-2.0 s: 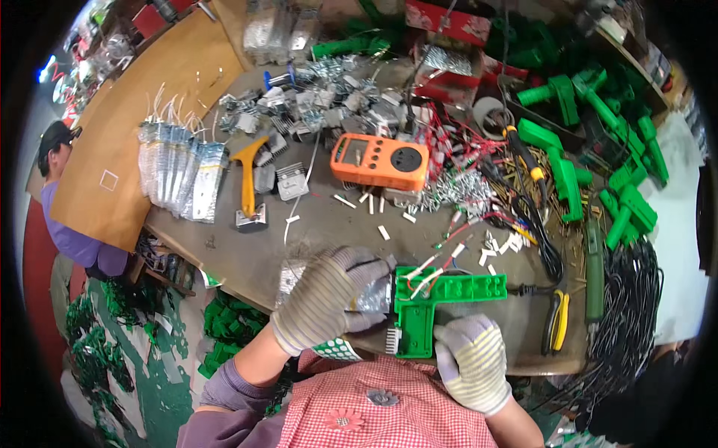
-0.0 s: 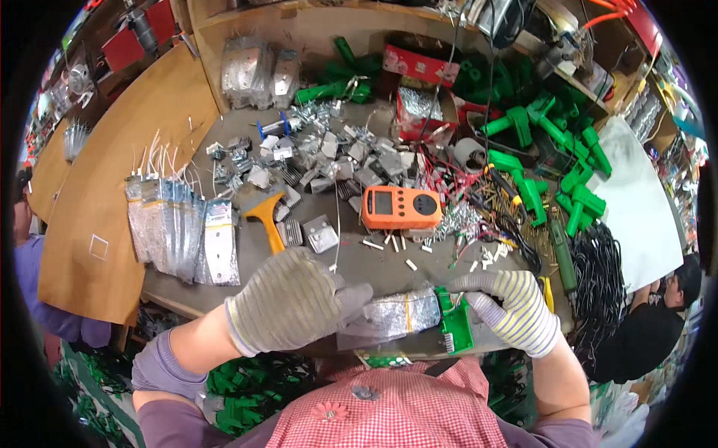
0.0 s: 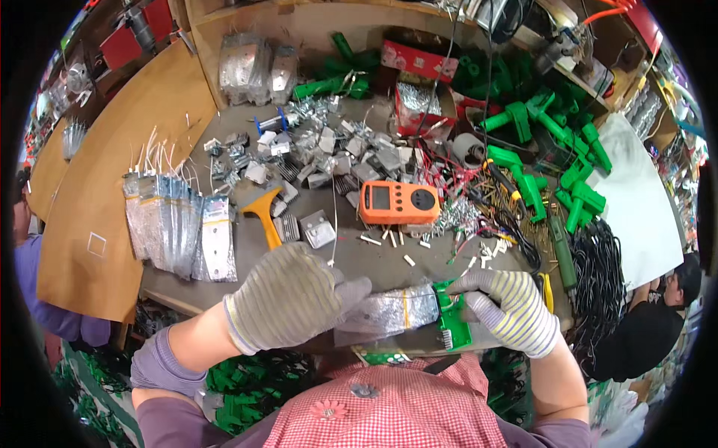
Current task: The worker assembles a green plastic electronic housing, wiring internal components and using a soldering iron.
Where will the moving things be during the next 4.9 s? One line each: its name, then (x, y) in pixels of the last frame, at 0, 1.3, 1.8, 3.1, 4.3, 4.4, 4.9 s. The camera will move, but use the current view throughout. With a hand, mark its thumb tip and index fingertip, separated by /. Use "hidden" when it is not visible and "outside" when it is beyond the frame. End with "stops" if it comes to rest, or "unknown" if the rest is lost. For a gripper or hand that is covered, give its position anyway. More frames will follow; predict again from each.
open green plastic housing: (452, 311) (456, 303) (457, 304) (459, 296) stops
small metal thermostat: hidden hidden hidden hidden (484, 359) (484, 359) (470, 346)
thin silver solder wire: (334, 224) (328, 279) stops
left hand: (336, 303)/(364, 286) (434, 365)/(439, 341) (433, 367)/(437, 347) (441, 364)/(451, 341) (441, 354)/(443, 347) stops
right hand: (470, 301)/(453, 290) (504, 323)/(488, 315) (492, 324)/(484, 319) (460, 332)/(441, 314) (488, 362)/(496, 333) (483, 375)/(494, 344) (475, 362)/(478, 340)

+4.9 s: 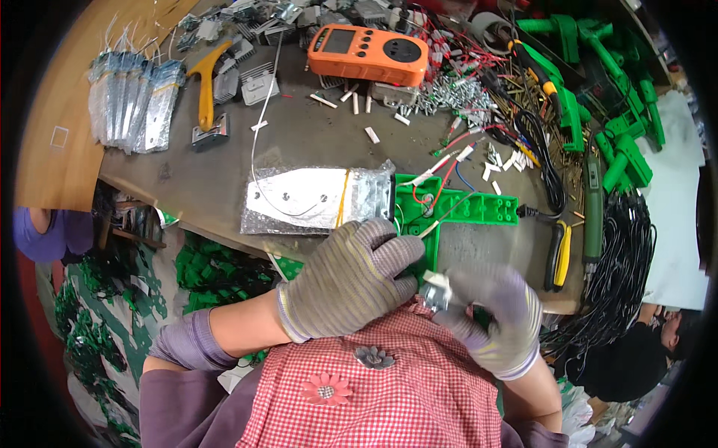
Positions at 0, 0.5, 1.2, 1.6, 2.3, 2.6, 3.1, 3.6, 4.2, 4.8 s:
black and orange soldering iron: (534, 67) (534, 67) (534, 67) (534, 67) (637, 117) (576, 167) (518, 166) (514, 167) stops
small metal thermostat: (435, 291) (430, 269) (428, 254) (423, 247) stops
thin silver solder wire: (252, 155) (252, 155) (252, 155) (252, 155) (252, 155) (270, 132) (296, 139) (297, 141) (253, 145) (253, 145)
left hand: (398, 289)/(399, 276) (406, 292)/(410, 272) (392, 293)/(422, 251) (384, 291)/(419, 263) (345, 225)/(327, 198) (327, 201)/(317, 184) (385, 230)/(398, 213) (392, 234)/(401, 215) (412, 203)/(413, 167) (413, 190)/(415, 177)
right hand: (436, 320)/(449, 287) (427, 281)/(450, 257) (425, 294)/(423, 276) (551, 173)/(556, 158) (649, 128)/(644, 112) (616, 149)/(595, 138) (549, 138)/(525, 137) (549, 136)/(528, 136) (548, 140)/(529, 141) (550, 145)/(526, 142)

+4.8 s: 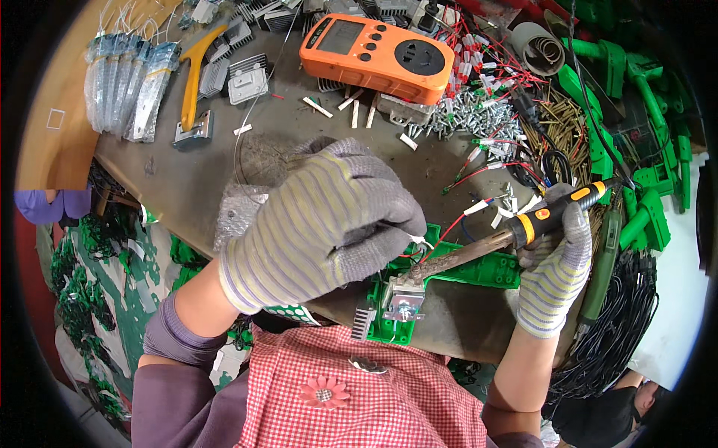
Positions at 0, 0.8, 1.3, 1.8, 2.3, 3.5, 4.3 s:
black and orange soldering iron: (533, 224) (538, 226) (542, 229) (578, 261) (541, 281) stops
thin silver solder wire: (236, 151) (236, 151) (236, 151) (236, 151) (236, 151) (236, 151) (249, 117)
left hand: (403, 239)/(408, 226) (406, 261)/(400, 247) (406, 262)/(400, 247) (401, 264)/(395, 247) (401, 266)/(390, 253) (403, 270)/(392, 256) (298, 199)/(294, 185)
right hand: (577, 203)/(551, 189) (584, 208)/(559, 193) (588, 217)/(567, 196) (617, 255)/(598, 228) (591, 282)/(567, 265) (590, 283)/(565, 275) (583, 283)/(565, 260)

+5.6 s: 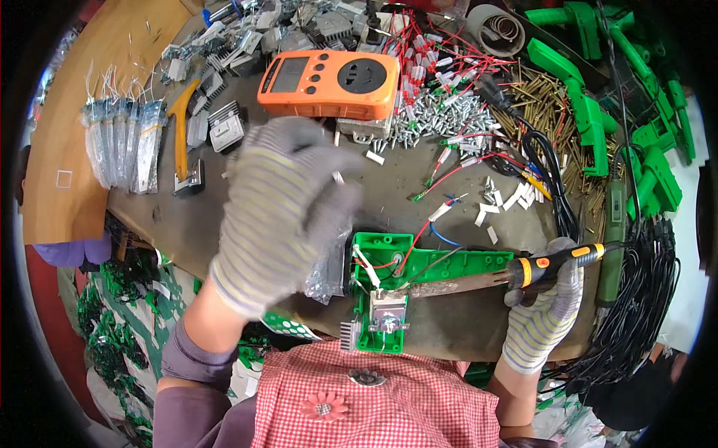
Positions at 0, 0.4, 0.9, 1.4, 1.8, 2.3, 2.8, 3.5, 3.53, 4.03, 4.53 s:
black and orange soldering iron: (534, 268) (533, 269) (537, 271) (545, 280) (561, 282) (580, 280) (562, 86) (542, 71) stops
left hand: (353, 199)/(351, 169) (414, 240)/(448, 214) (404, 281)/(429, 234) (405, 279)/(437, 237) (405, 277)/(436, 223) (402, 279)/(431, 229) (405, 281)/(441, 231) (399, 294)/(431, 243) (400, 294)/(431, 242) (402, 291)/(426, 235) (380, 342)/(401, 333)
right hand: (574, 261)/(556, 239) (574, 261)/(560, 243) (583, 263)/(558, 248) (595, 270)/(574, 249) (604, 276)/(581, 252) (623, 277)/(605, 252) (556, 102)/(564, 74) (445, 273)/(447, 252) (440, 277)/(447, 252) (417, 282)/(430, 243) (407, 280)/(406, 272)

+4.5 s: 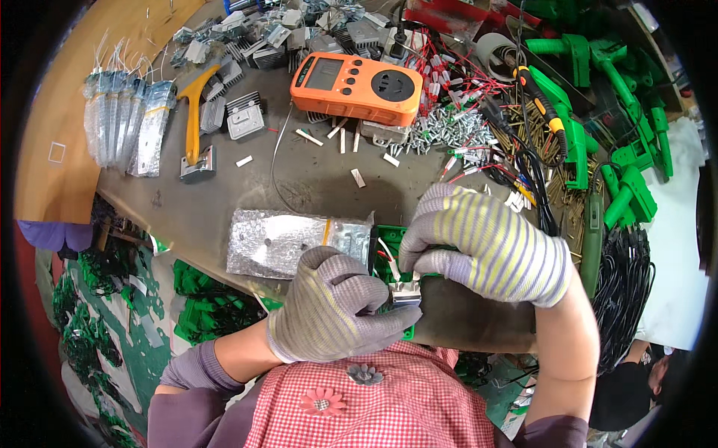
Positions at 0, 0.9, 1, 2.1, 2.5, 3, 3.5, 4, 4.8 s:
open green plastic housing: (409, 255) (409, 255) (409, 255) (409, 255) (416, 260) (421, 258) (437, 264) (434, 259) (420, 264)
small metal thermostat: (405, 293) (399, 300) (399, 305) (391, 299) (389, 299) (394, 300) stops
black power cord: (538, 185) (538, 185) (538, 185) (538, 185) (538, 185) (538, 185) (538, 214) (541, 201) (536, 221)
left hand: (385, 331)/(410, 319) (375, 329)/(394, 307) (371, 327)/(386, 295) (384, 267)/(416, 247) (385, 276)/(383, 261) (385, 282)/(391, 257) (420, 268)/(445, 249) (402, 291)/(422, 266) (372, 325)/(387, 301)
right hand: (421, 268)/(419, 262) (457, 285)/(462, 259) (440, 311)/(444, 283) (395, 338)/(388, 323) (395, 337)/(390, 322) (424, 328)/(421, 314) (507, 278)/(515, 259) (507, 264)/(512, 248) (449, 285)/(443, 256)

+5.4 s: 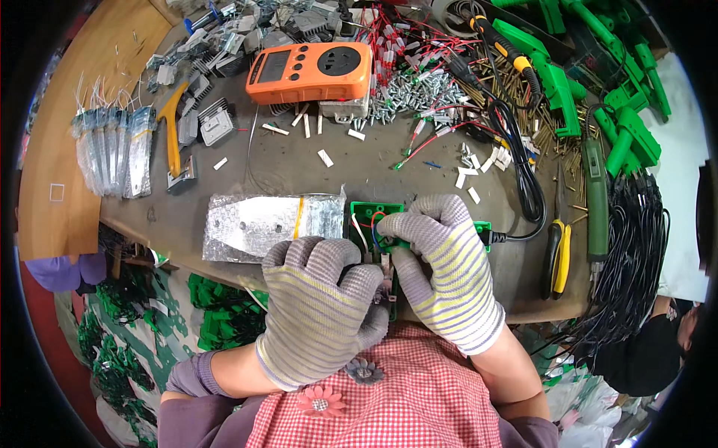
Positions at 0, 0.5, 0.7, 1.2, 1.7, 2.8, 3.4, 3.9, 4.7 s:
small metal thermostat: (384, 282) (384, 284) (384, 285) (385, 291) (361, 292) (373, 284) hidden hidden (380, 287)
left hand: (367, 313)/(373, 276) (367, 311)/(380, 280) (366, 312)/(380, 280) (367, 313)/(377, 278) (352, 333)/(356, 272) (351, 322)/(355, 304) (367, 321)/(368, 292) (364, 322)/(365, 290) (362, 322)/(380, 306)
right hand: (407, 250)/(392, 226) (428, 281)/(431, 268) (411, 287)/(405, 261) (411, 305)/(408, 277) (384, 313)/(368, 278) (387, 305)/(380, 284) (383, 304)/(367, 259) (377, 306)/(363, 254) (393, 305)/(364, 247)

